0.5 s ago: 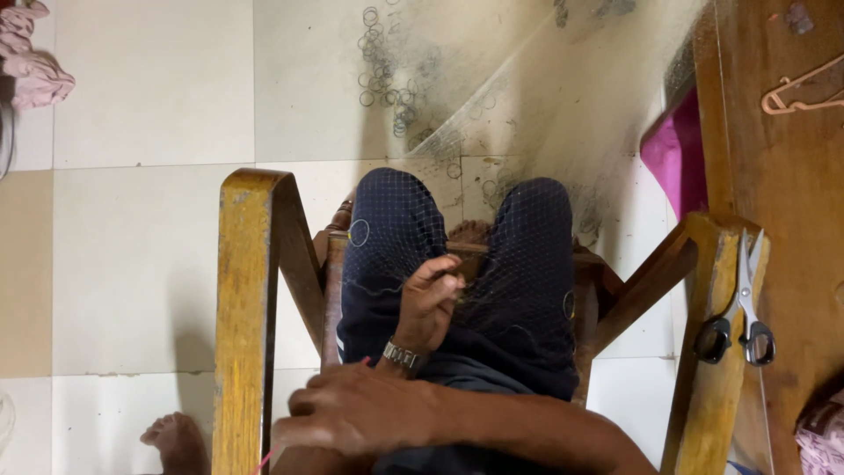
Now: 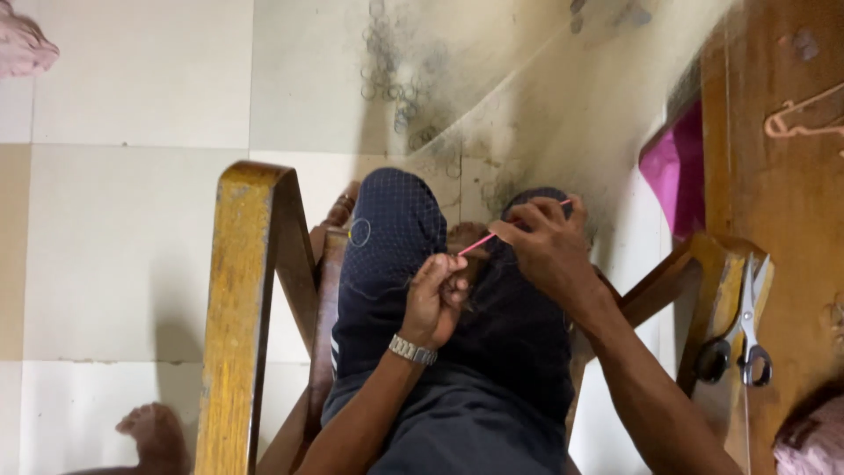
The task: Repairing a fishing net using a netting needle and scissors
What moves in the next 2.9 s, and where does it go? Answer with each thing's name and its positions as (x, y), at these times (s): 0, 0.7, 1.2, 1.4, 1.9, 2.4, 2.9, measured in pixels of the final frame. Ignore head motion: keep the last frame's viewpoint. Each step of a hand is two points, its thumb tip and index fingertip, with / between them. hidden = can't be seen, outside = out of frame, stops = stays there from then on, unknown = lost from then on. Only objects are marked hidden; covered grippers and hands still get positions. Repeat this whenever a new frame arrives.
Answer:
pink netting needle: (508, 230) (487, 245) (439, 274) (453, 362) (676, 375) (556, 345) (480, 379)
fine mesh fishing net: (508, 172) (508, 175) (513, 177) (516, 175) (529, 181) (539, 180) (520, 185)
left hand: (442, 258)/(451, 265) (443, 256)/(450, 266) (448, 254)/(450, 262) (446, 264)/(451, 263) (464, 279)/(455, 271) (475, 262)/(465, 260) (462, 298)/(452, 292)
right hand: (512, 228)/(494, 228) (494, 244)/(482, 242) (442, 273)/(438, 267) (461, 346)/(449, 347) (660, 388)/(647, 374) (555, 356)/(542, 354) (491, 384)/(490, 388)

